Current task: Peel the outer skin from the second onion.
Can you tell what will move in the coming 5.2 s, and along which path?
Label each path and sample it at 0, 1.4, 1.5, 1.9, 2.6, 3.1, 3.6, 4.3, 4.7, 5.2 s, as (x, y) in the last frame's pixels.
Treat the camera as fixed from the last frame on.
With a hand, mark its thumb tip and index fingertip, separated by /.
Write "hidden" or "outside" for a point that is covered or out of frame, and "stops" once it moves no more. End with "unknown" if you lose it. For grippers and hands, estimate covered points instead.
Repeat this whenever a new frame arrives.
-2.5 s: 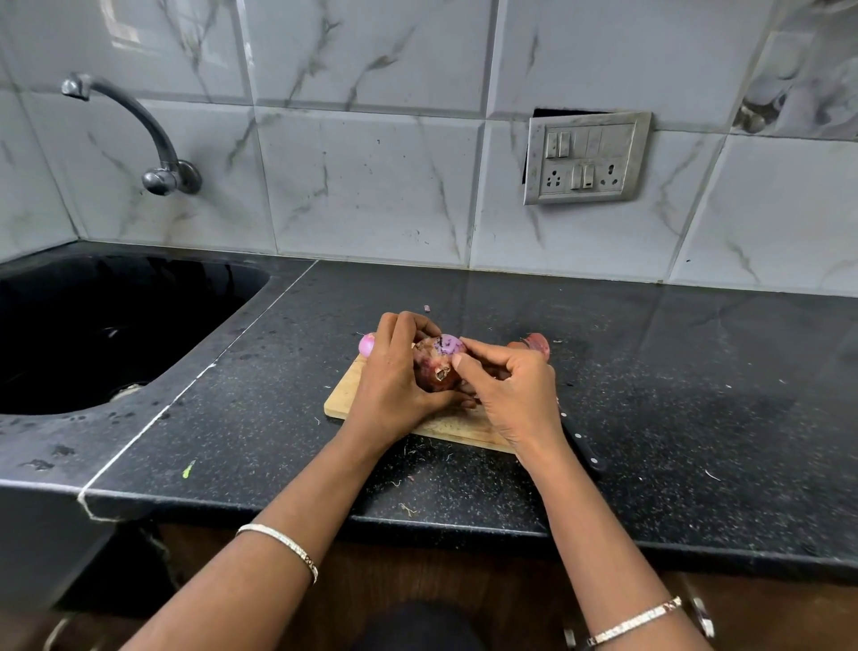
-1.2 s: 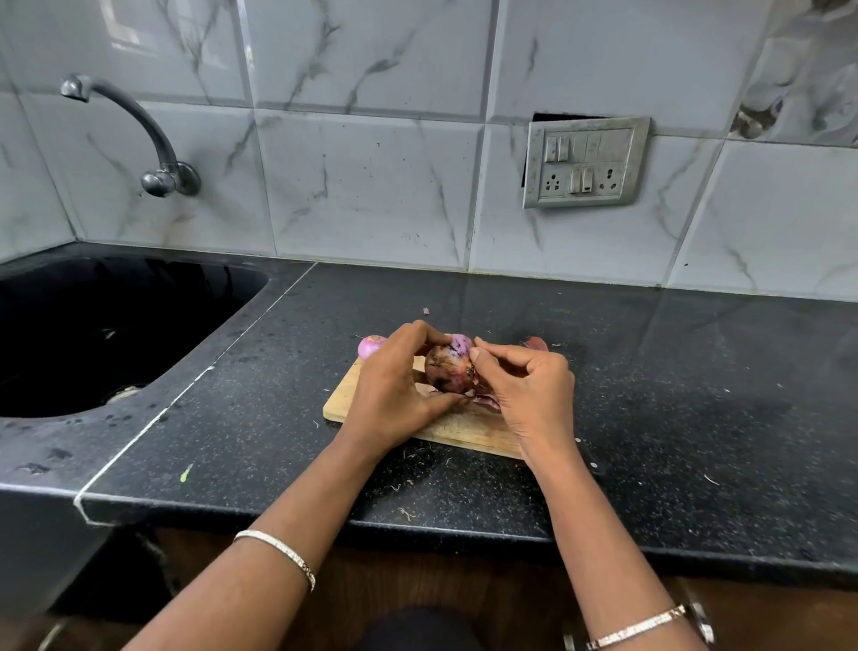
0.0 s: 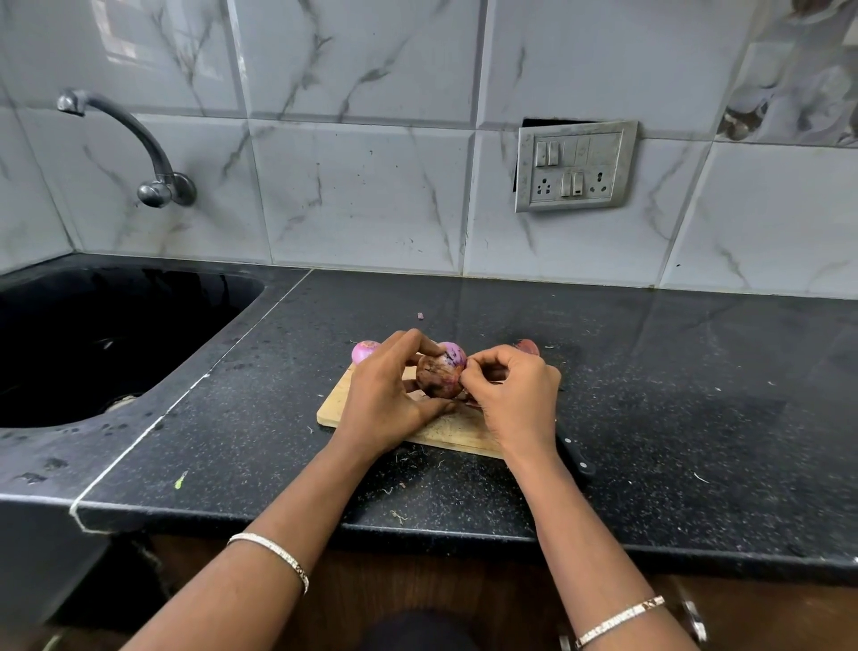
left hand: (455, 401)/(436, 356) (453, 387)/(425, 337) (453, 388)/(425, 338) (452, 395)/(432, 345) (450, 395)/(427, 347) (451, 390)/(428, 342) (447, 396)/(428, 347) (443, 396)/(424, 345) (442, 394)/(420, 345) (448, 391)/(433, 327)
right hand: (471, 365)/(467, 369) (458, 358)/(453, 347) (456, 357)/(450, 344) (458, 363)/(456, 353) (453, 357)/(450, 354) (461, 358)/(468, 338) (469, 375)/(462, 347) (474, 383)/(462, 348) (464, 371)/(458, 344) (462, 359)/(457, 364)

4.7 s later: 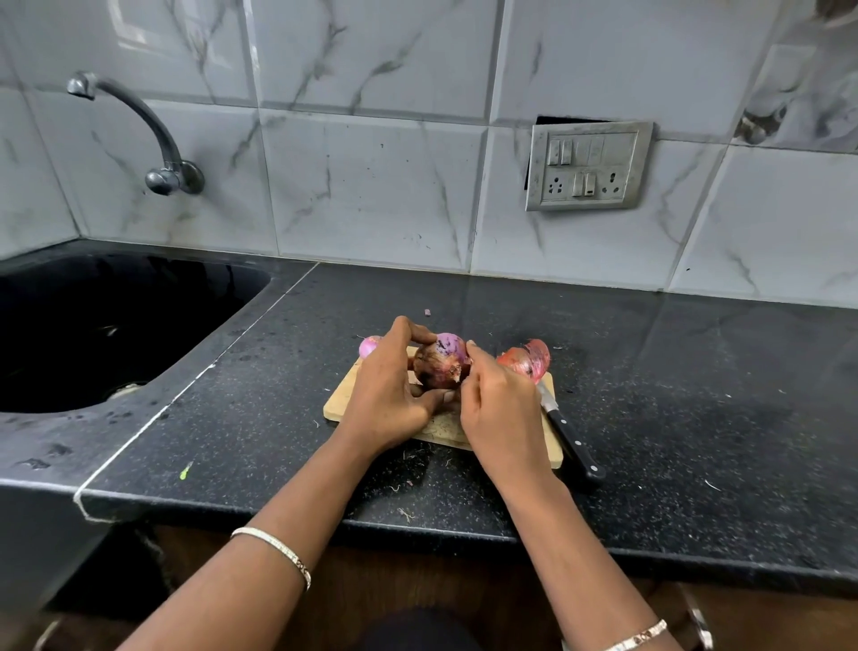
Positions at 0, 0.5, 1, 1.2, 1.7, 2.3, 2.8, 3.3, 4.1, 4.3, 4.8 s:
left hand: (450, 392)/(430, 342) (456, 389)/(443, 324) (452, 387)/(444, 330) (464, 390)/(437, 329) (461, 390)/(442, 333) (447, 394)/(444, 339) (449, 397)/(450, 344) (458, 391)/(447, 338) (457, 392)/(435, 336) stops
right hand: (474, 370)/(468, 341) (472, 357)/(468, 362) (480, 355)/(478, 360) (481, 352)/(477, 357) (503, 356)/(498, 342) (467, 358)/(471, 343) (476, 360)/(471, 367) (491, 348)/(482, 346) (504, 356)/(496, 340) (469, 358)/(473, 339) (457, 351)/(460, 346)

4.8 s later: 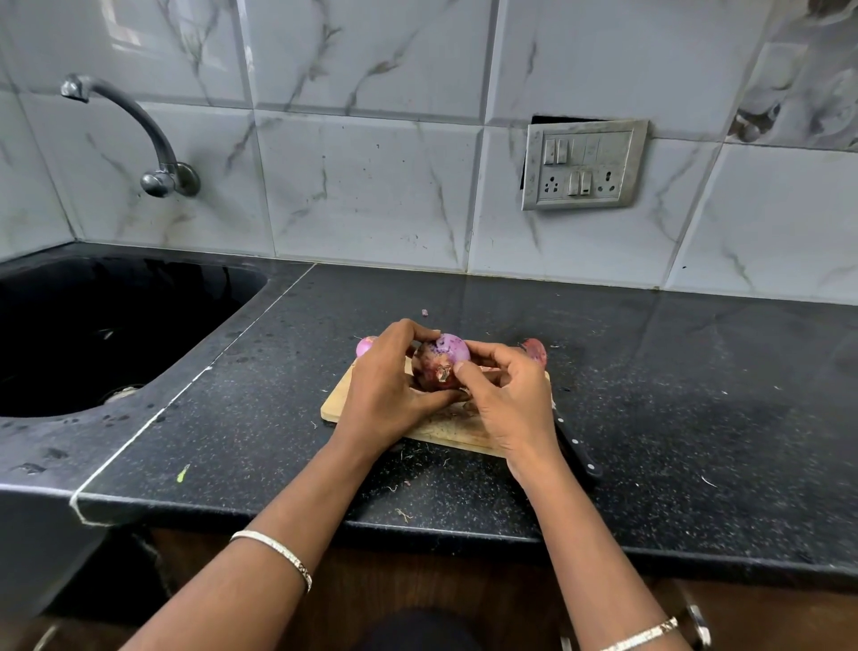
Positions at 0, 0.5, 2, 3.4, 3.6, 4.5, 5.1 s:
large red onion: (441, 362) (440, 363) (443, 359) (427, 350) (434, 354) (442, 358) (441, 358)
left hand: (464, 389)/(432, 340) (464, 393)/(431, 344) (463, 384)/(436, 332) (441, 363)/(422, 328) (454, 368)/(428, 327) (470, 388)/(434, 335) (467, 388)/(427, 336)
right hand: (455, 351)/(457, 345) (455, 357)/(456, 344) (479, 355)/(481, 363) (508, 353)/(508, 347) (474, 362)/(480, 344) (465, 362)/(466, 350) (466, 362)/(465, 347)

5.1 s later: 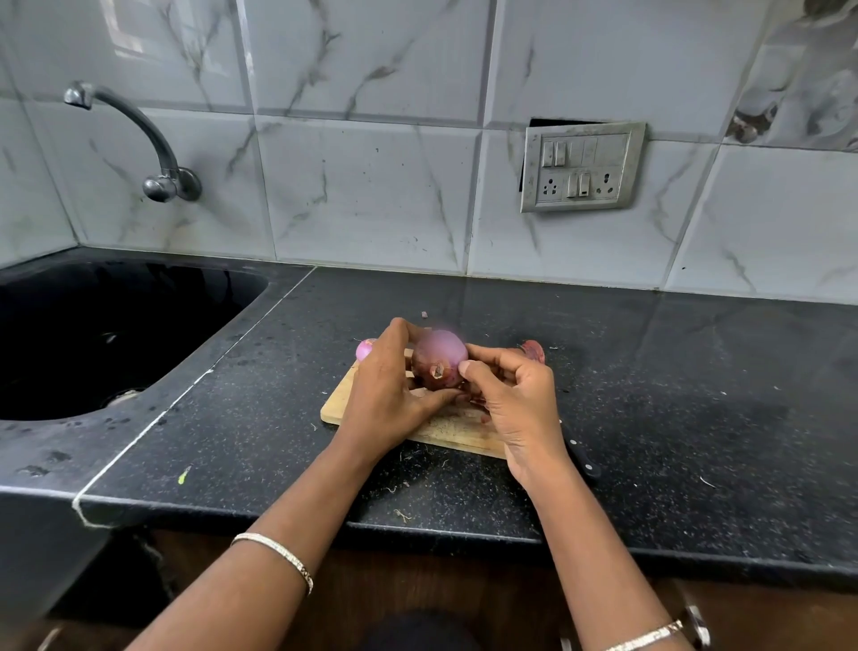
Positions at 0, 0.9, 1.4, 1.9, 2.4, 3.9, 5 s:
large red onion: (440, 360) (442, 365) (446, 365) (452, 369) (441, 344) (428, 350) (421, 346)
left hand: (465, 390)/(426, 339) (463, 396)/(421, 351) (471, 392)/(443, 338) (474, 390)/(449, 334) (436, 335)/(442, 332) (415, 321)/(445, 345) (406, 317)/(428, 338)
right hand: (464, 364)/(463, 349) (465, 372)/(461, 351) (466, 373)/(468, 359) (467, 366)/(465, 363) (467, 334)/(465, 336) (445, 356)/(457, 341) (440, 381)/(445, 377)

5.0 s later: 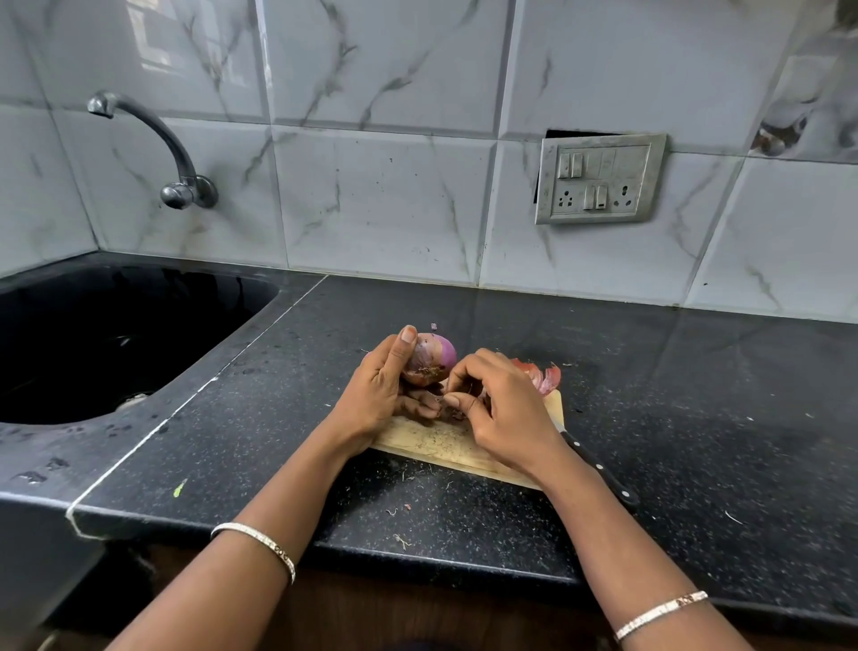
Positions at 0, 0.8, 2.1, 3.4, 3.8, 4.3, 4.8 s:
large red onion: (428, 360) (443, 368) (434, 358) (441, 367) (441, 370) (442, 375) (436, 362)
left hand: (413, 330)/(435, 352) (439, 355)/(444, 353) (424, 344)/(431, 348) (438, 360)/(439, 348) (441, 365)/(442, 349) (445, 371)/(445, 353) (426, 348)/(434, 348)
right hand: (447, 397)/(451, 393) (460, 367)/(467, 361) (484, 373)/(477, 366) (461, 373)/(467, 367) (459, 372)/(464, 367) (463, 380)/(464, 380) (475, 375)/(471, 367)

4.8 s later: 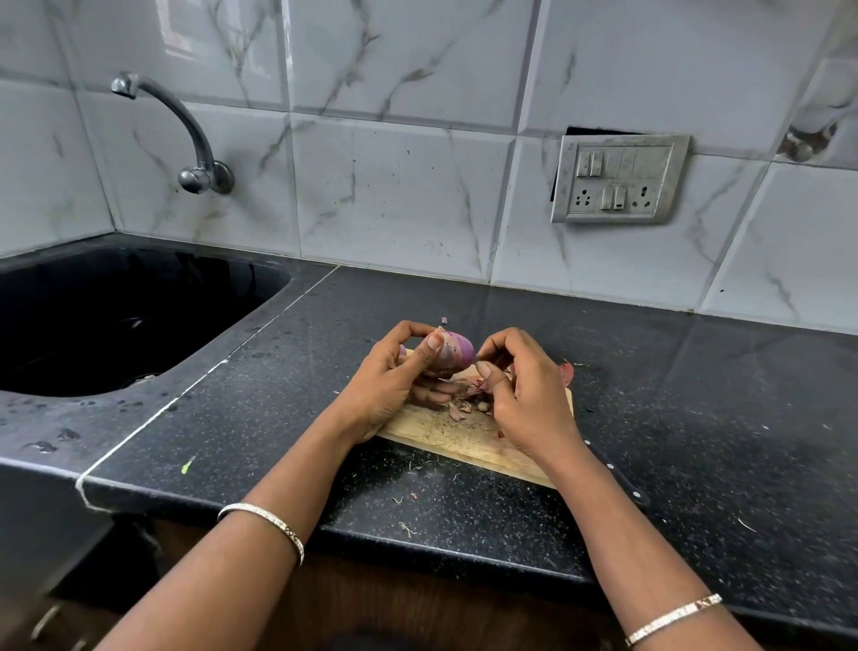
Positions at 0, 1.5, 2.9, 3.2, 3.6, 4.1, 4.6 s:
large red onion: (448, 353) (449, 356) (444, 351) (444, 358) (442, 366) stops
left hand: (439, 338)/(445, 339) (442, 342)/(439, 343) (448, 376)/(442, 332) (456, 393)/(447, 326) (456, 409)/(456, 339) (461, 410)/(439, 342) (465, 415)/(436, 344)
right hand: (486, 368)/(483, 360) (475, 372)/(477, 370) (481, 377)/(476, 356) (455, 367)/(467, 362) (460, 376)/(465, 376) (458, 370)/(463, 361) (458, 372)/(463, 368)

